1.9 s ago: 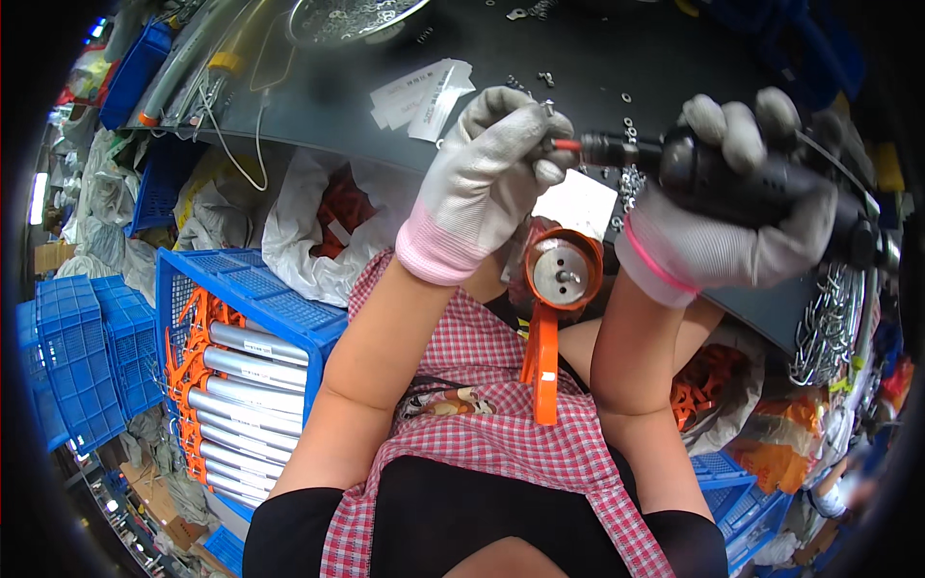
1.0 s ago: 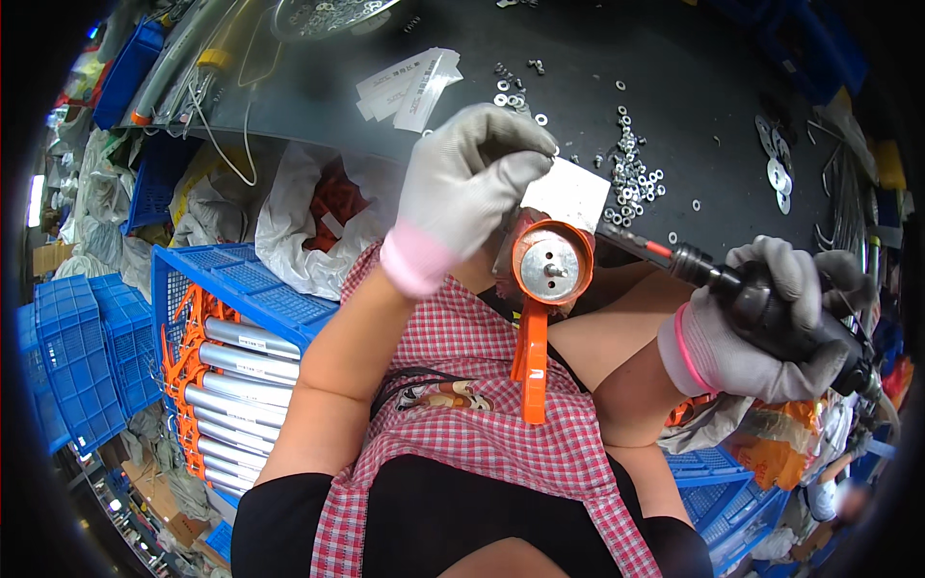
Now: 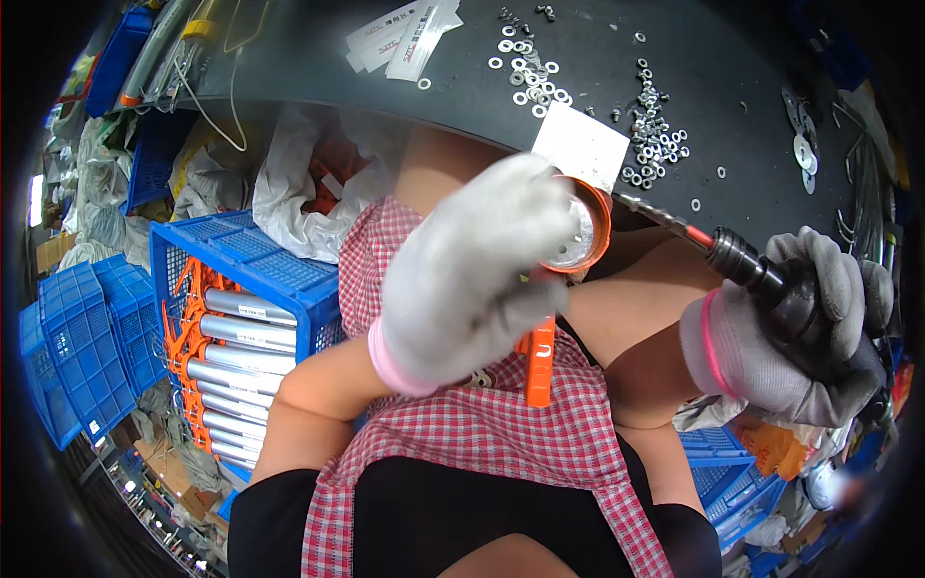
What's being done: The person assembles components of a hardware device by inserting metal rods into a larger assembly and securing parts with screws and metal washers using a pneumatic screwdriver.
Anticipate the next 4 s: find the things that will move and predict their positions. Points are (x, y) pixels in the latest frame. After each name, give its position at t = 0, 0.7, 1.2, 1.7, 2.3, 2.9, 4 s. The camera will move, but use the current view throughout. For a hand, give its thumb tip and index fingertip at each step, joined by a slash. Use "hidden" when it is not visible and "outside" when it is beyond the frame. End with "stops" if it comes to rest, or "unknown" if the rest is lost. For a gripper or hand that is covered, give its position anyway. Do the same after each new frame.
black pneumatic screwdriver: (802, 311) (756, 252) (736, 277) (656, 209) (815, 344) (793, 340) (785, 341)
orange caulking gun handle with metal rod: (578, 243) (577, 255) (583, 256) (585, 236) (550, 246) stops
small metal screw: (622, 198) (593, 204) (579, 231) hidden hidden hidden hidden
small metal washer: (626, 201) (598, 206) (584, 232) hidden hidden hidden hidden
left hand: (568, 281)/(586, 223) (552, 354)/(580, 264) (565, 346)/(576, 261) (578, 280)/(568, 230) (589, 158)/(593, 126) (587, 116)/(589, 92) (581, 88)/(582, 78)
right hand: (857, 388)/(875, 322) (841, 308)/(834, 233) (828, 374)/(833, 270) (822, 219)/(740, 52) unknown

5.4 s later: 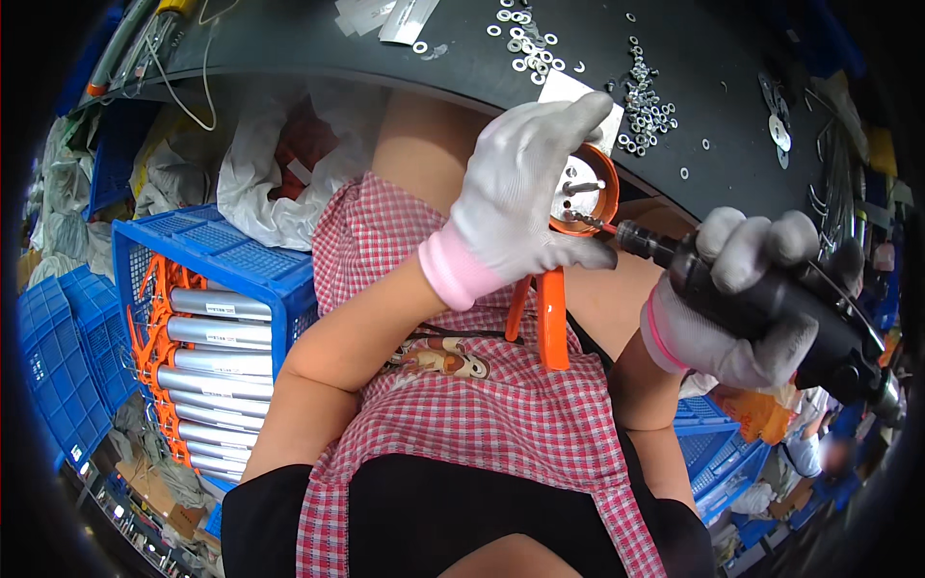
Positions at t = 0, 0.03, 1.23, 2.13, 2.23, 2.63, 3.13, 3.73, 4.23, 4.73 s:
black pneumatic screwdriver: (766, 306) (772, 309) (743, 90) (702, 101) stops
orange caulking gun handle with metal rod: (581, 202) (582, 204) (574, 211) (574, 211) (574, 211) (580, 206) (584, 213) (557, 233) (567, 234) (559, 230)
yellow plastic plunger disc: hidden hidden hidden hidden outside (702, 3) (672, 178) (587, 205) (591, 218) (577, 203)
left hand: (604, 243)/(601, 100) (601, 243)/(604, 104) (515, 65)/(500, 42) (474, 141)/(478, 115) (478, 135)/(480, 108) (574, 201)/(574, 178) (569, 217)/(590, 188) (586, 250)/(604, 167) (591, 262)/(614, 192) (568, 255)/(601, 153)
right hand: (812, 376)/(862, 263) (801, 368)/(859, 253) (716, 108)/(742, 86) outside outside (715, 23)/(718, 25) (663, 217)/(695, 172) (655, 230)/(656, 202) (667, 137)/(673, 128) (673, 169)/(675, 153)

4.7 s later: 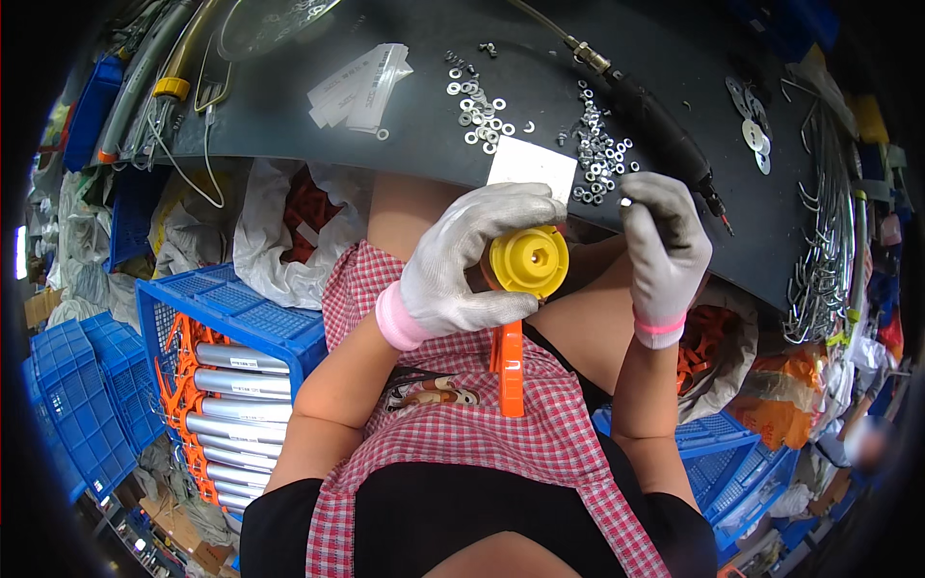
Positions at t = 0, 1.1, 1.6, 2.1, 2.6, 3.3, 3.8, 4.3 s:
orange caulking gun handle with metal rod: (513, 289) (505, 272) (505, 265) (509, 278) (523, 272) (672, 429) outside (798, 498)
yellow plastic plunger disc: (530, 260) (529, 247) (528, 241) (535, 242) (544, 230) hidden hidden hidden
small metal nut: (626, 202) hidden hidden (545, 243) (553, 225) hidden hidden hidden
left hand: (529, 308)/(546, 211) (545, 292)/(542, 190) (553, 284)/(542, 180) (557, 288)/(528, 151) (558, 279)/(499, 140) (377, 213)/(366, 171) (414, 241)/(456, 247) (355, 315)/(494, 299)
right hand: (628, 207)/(627, 192) (568, 273)/(558, 243) (556, 252)/(571, 247) (557, 260)/(557, 236) (640, 238)/(631, 159) (729, 438)/(741, 434) (729, 560)/(754, 560) (817, 442)/(832, 431)

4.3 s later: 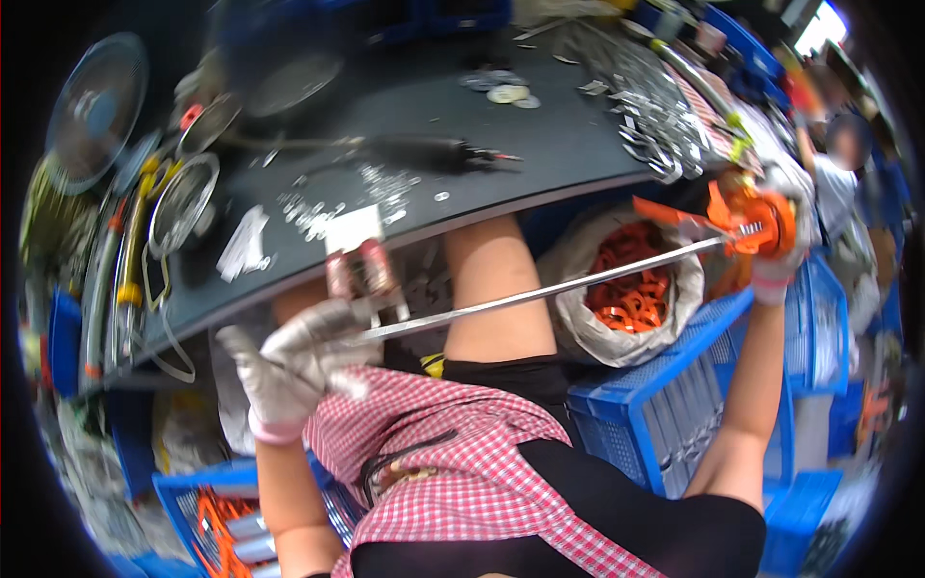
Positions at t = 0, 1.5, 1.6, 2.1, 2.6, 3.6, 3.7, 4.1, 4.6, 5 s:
orange caulking gun handle with metal rod: (744, 224) (752, 180) (765, 188) (739, 178) (555, 209) (458, 269) (453, 280) (405, 334) (342, 334) (306, 344)
yellow plastic plunger disc: hidden hidden hidden hidden hidden (679, 152) (678, 159) (709, 163) (640, 88) (627, 112)
silver aluminum tube: hidden hidden hidden hidden hidden (716, 455) (768, 386) (753, 226) (723, 141) (702, 146)
left hand: (245, 333)/(344, 316) (463, 371)/(451, 376) (461, 359)/(465, 379) (500, 335)/(480, 331) (463, 255)/(484, 268) (396, 289)/(398, 305) (389, 298)/(386, 326) (325, 369)/(322, 386) (277, 374)/(310, 372) (248, 390)/(254, 399)
right hand: (764, 205)/(766, 182) (706, 185)/(734, 178) (719, 186)/(747, 180) (707, 199)/(739, 190) (539, 303)/(582, 243) (760, 438)/(766, 438) (833, 425)/(829, 414) (849, 247)/(837, 223) (811, 194)/(803, 165) (780, 169)/(760, 147)

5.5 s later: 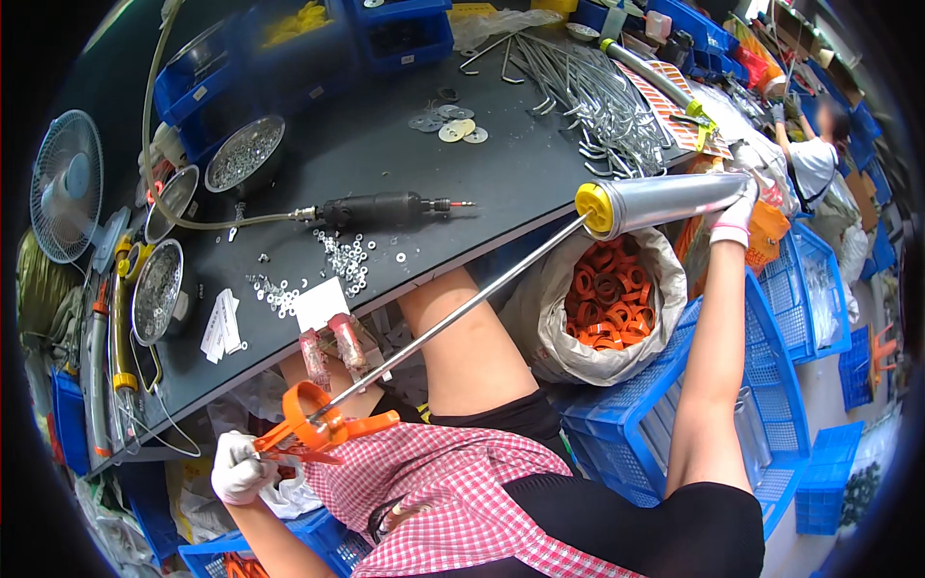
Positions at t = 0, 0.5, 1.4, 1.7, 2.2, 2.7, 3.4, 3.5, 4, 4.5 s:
orange caulking gun handle with metal rod: (311, 426) (352, 411) (406, 363) (382, 401) (284, 467) (301, 459) (283, 470) (279, 468) (290, 469) (302, 457)
silver aluminum tube: (672, 199) (660, 213) (571, 298) (563, 284) (347, 263) (429, 305) (467, 372) (465, 378) (478, 407) (439, 391)
orange end cap: hidden hidden hidden hidden hidden hidden (614, 303) (620, 308) (639, 350) (599, 295)
left hand: (255, 470)/(265, 472) (276, 454)/(278, 458) (462, 384)/(404, 252) (411, 385)/(387, 307) (302, 444)/(255, 410) (315, 446)/(280, 402) (309, 466)/(285, 421) (308, 470)/(286, 424) (317, 480)/(310, 434) (336, 469)/(311, 406)
right hand: (755, 177)/(730, 163) (739, 167)/(695, 142) (477, 374)/(452, 290) (433, 395)/(423, 362) (617, 294)/(625, 287) (603, 287)/(609, 288) (613, 349)/(586, 267) (604, 354)/(603, 287) (624, 383)/(603, 320) (585, 321)/(567, 280)

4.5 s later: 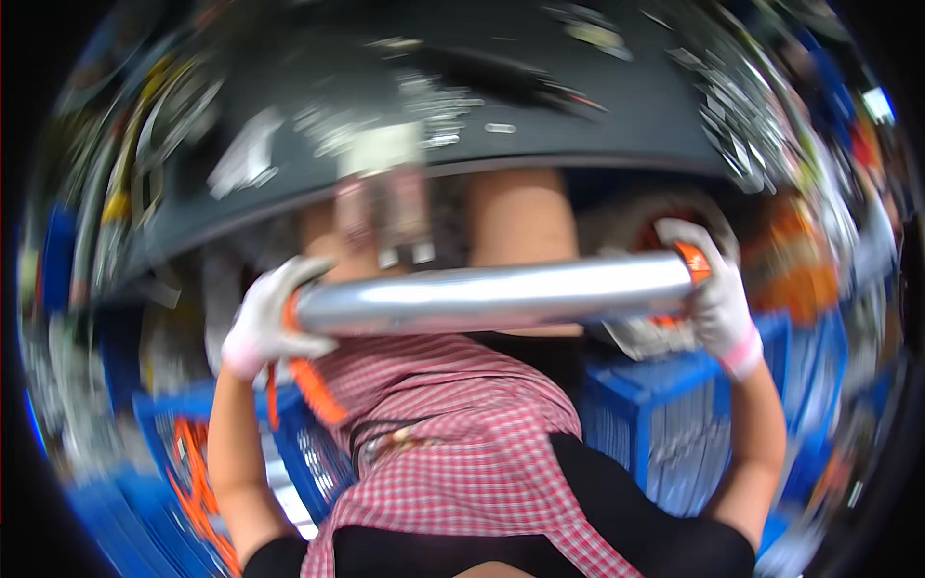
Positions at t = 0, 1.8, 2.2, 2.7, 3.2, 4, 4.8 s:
orange caulking gun handle with metal rod: (293, 325) (326, 301) (290, 312) (300, 307) (277, 326) (273, 338) (242, 351)
silver aluminum tube: (491, 296) (457, 273) (435, 250) (441, 233) (431, 260) (415, 279) (361, 305)
orange end cap: (694, 269) (686, 264) (711, 189) (688, 168) (744, 250) (770, 247) (664, 310)
left hand: (330, 349)/(324, 266) (341, 315)/(345, 246) (317, 317)/(289, 221) (322, 308)/(289, 217) (296, 310)/(273, 236) (289, 325)/(249, 244) (254, 316)/(211, 266)
right hand: (670, 288)/(667, 237) (657, 279)/(657, 220) (691, 222)/(683, 172) (698, 151)/(674, 143) (704, 229)/(698, 152) (799, 254)/(753, 160) (623, 341)/(631, 212)

